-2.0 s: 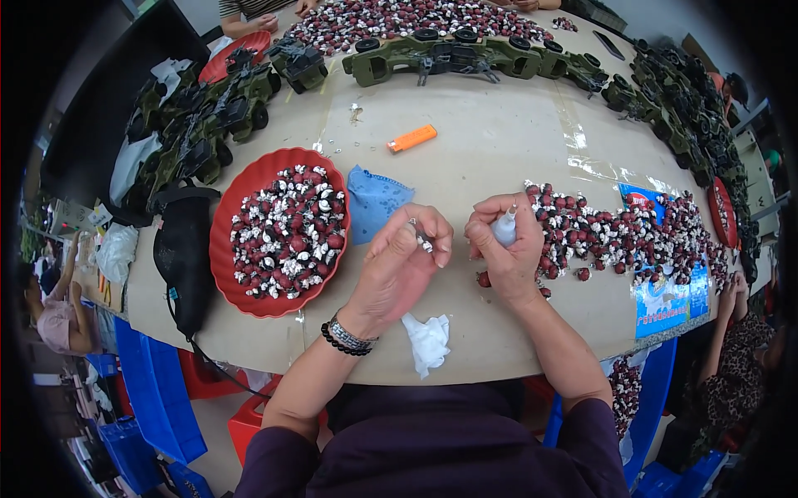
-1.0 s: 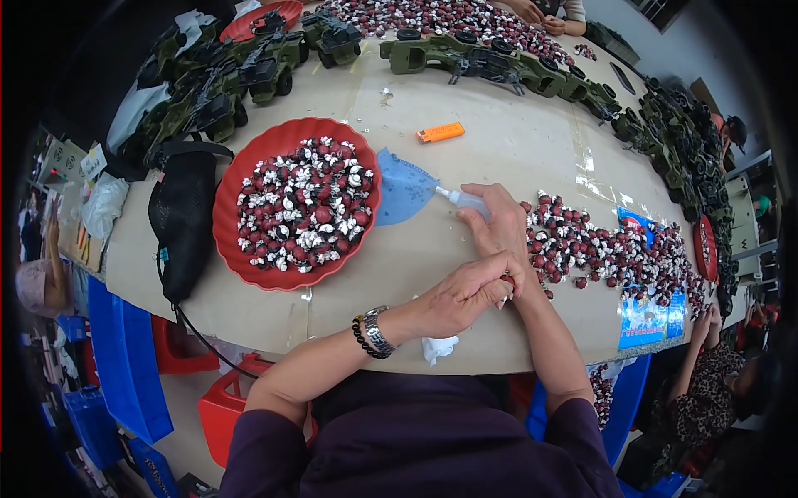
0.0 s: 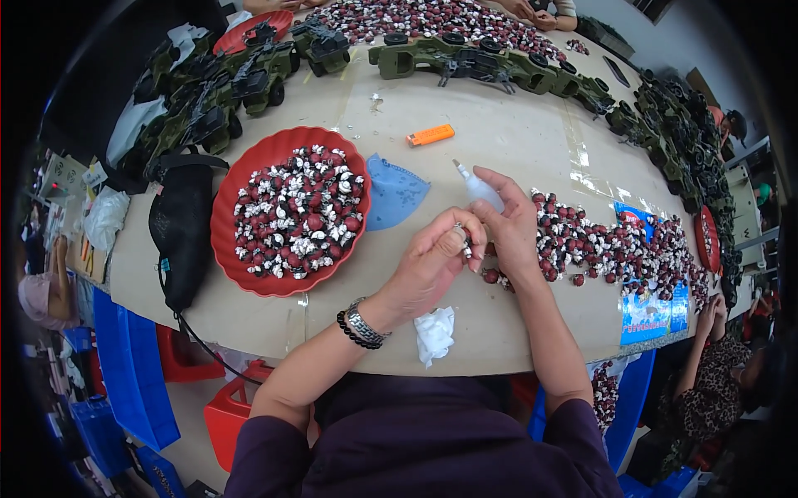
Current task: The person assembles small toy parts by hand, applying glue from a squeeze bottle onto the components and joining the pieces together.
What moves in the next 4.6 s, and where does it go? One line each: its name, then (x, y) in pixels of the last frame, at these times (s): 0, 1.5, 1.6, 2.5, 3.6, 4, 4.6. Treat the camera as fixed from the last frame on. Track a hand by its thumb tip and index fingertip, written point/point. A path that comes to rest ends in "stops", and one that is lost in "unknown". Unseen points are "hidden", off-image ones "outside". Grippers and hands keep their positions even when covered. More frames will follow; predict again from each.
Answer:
small translucent glue squeeze bottle: (481, 190) (503, 229) (502, 231) (527, 221) (511, 224) (509, 222) (509, 232)
handful of maroon and white toy figurines: hidden hidden hidden (473, 236) (468, 235) (467, 237) (431, 231)
left hand: (463, 233)/(477, 240) (296, 165)/(366, 147) (311, 167)/(383, 157) (462, 230)/(480, 217) (474, 251)/(457, 211) (477, 255)/(457, 216) (426, 206)/(435, 206)
right hand: (475, 204)/(477, 174) (498, 250)/(495, 223) (497, 250)/(495, 223) (480, 232)/(491, 205) (472, 231)/(475, 227) (475, 231)/(470, 229) (504, 255)/(499, 228)

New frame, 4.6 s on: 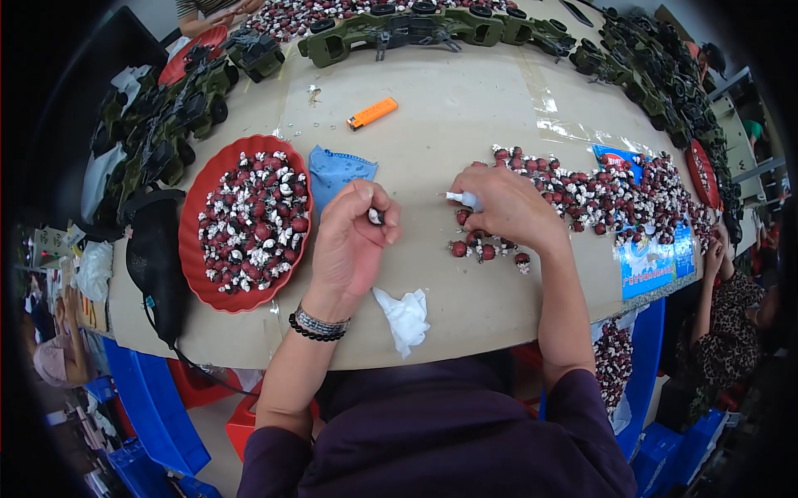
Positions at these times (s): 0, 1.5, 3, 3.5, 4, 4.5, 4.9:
small translucent glue squeeze bottle: (470, 199) (477, 185) (414, 118) stops
handful of maroon and white toy figurines: (377, 217) (402, 247) hidden (432, 202) (430, 205) (402, 248) (402, 249)
left hand: (365, 192)/(377, 190) (405, 200)/(431, 201) (456, 258)/(453, 240) (422, 208)/(420, 197) (424, 210)/(424, 192) (412, 207)/(424, 195) (406, 202)/(426, 193)
right hand: (473, 224)/(463, 196) (431, 214)/(434, 182) (430, 130)/(426, 90) (438, 208)/(434, 194) (439, 210)/(442, 201) (436, 219)/(443, 221) (443, 218)/(451, 215)

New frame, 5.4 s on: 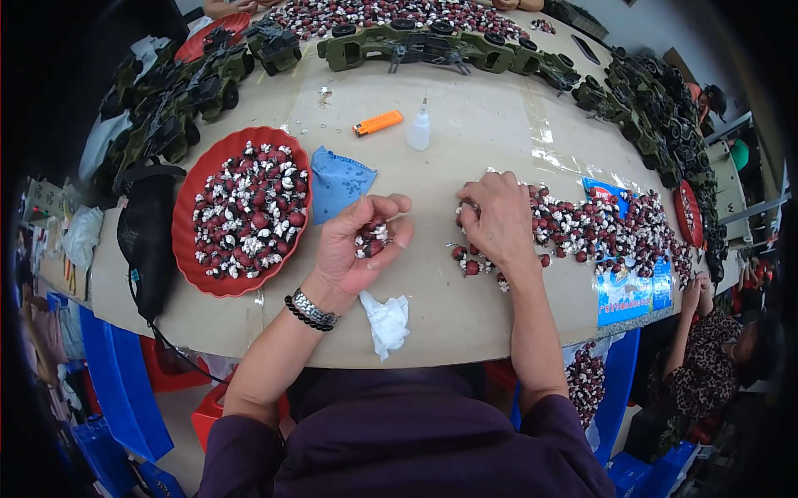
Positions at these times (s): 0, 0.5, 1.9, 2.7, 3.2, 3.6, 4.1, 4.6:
handful of maroon and white toy figurines: (370, 240) (389, 249) (401, 258) (400, 252) (388, 243) (383, 254) (397, 253) (397, 249)
left hand: (359, 194)/(390, 203) (409, 212)/(424, 210) (418, 218)/(438, 218) (406, 210)/(428, 223) (396, 203)/(416, 213) (371, 201)/(382, 234) (401, 216)/(420, 220) (403, 211)/(422, 221)
right hand: (474, 206)/(471, 195) (473, 204)/(462, 192) (429, 237)/(423, 210) (433, 221)/(428, 196) (471, 206)/(479, 197) (459, 233)/(463, 221) (419, 234)/(417, 210) (424, 231)/(427, 201)

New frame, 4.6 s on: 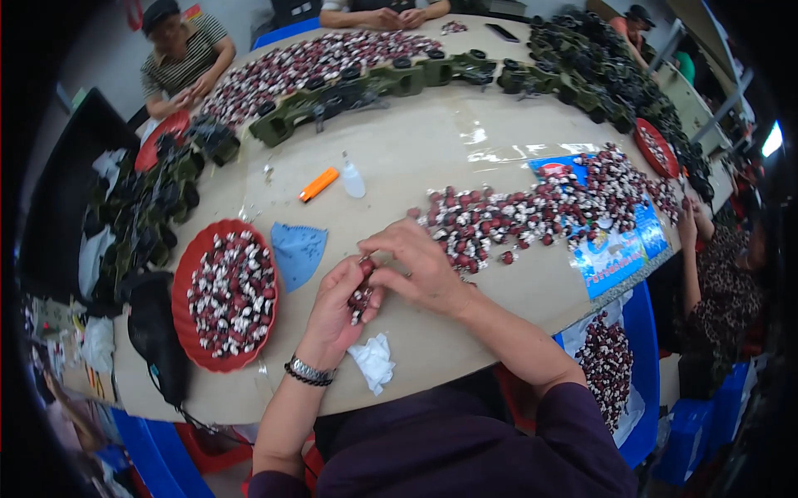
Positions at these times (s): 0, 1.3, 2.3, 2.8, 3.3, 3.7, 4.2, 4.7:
handful of maroon and white toy figurines: (360, 294) (368, 300) (242, 271) hidden hidden hidden hidden hidden
handful of maroon and white toy figurines: hidden hidden hidden (388, 251) (380, 273) (383, 276) (359, 265) hidden
left hand: (353, 260)/(376, 262) (351, 255)/(391, 265) (256, 244)/(257, 239) (325, 258)/(318, 246) (366, 268)/(379, 262) (372, 269)/(383, 266) (345, 252)/(368, 251) (352, 255)/(373, 269)
right hand: (377, 271)/(367, 246) (375, 280)/(365, 254) (418, 220)/(410, 199) (396, 257)/(388, 239) (383, 284)/(379, 260) (386, 286)/(380, 262) (427, 245)/(427, 225) (398, 251)/(391, 233)

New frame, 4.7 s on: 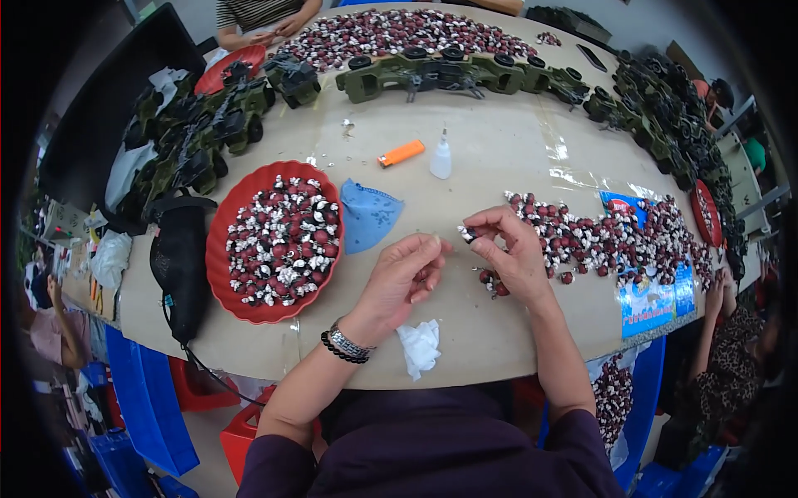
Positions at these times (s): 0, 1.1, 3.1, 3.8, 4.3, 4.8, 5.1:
small maroon and white toy figurine: (469, 233) (451, 250) hidden hidden hidden hidden hidden
left hand: (431, 235)/(446, 254) (440, 244)/(460, 249) (441, 246)/(455, 249) (443, 249)/(455, 257) (438, 248)/(455, 264) (430, 241)/(449, 250) (420, 235)/(442, 251)
right hand: (475, 244)/(473, 223) (456, 260)/(454, 236) (461, 259)/(456, 227) (450, 270)/(452, 240) (459, 257)/(456, 240) (511, 216)/(514, 197) (511, 226)/(508, 209)

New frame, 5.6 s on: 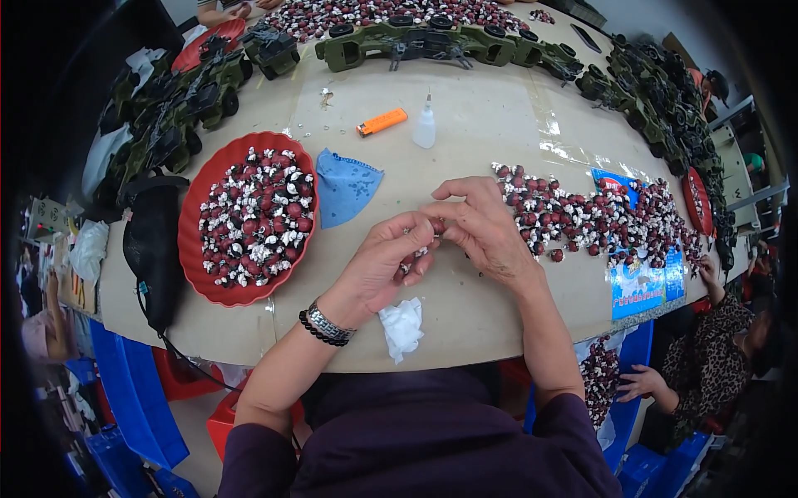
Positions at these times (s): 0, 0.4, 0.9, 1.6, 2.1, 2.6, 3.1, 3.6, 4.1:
right hand: (444, 229)/(433, 210) (448, 225)/(437, 210) (453, 226)/(439, 216) (448, 225)/(435, 218) (451, 227)/(434, 216) (449, 229)/(431, 216) (447, 232)/(433, 220) (446, 232)/(434, 224) (450, 230)/(438, 226)

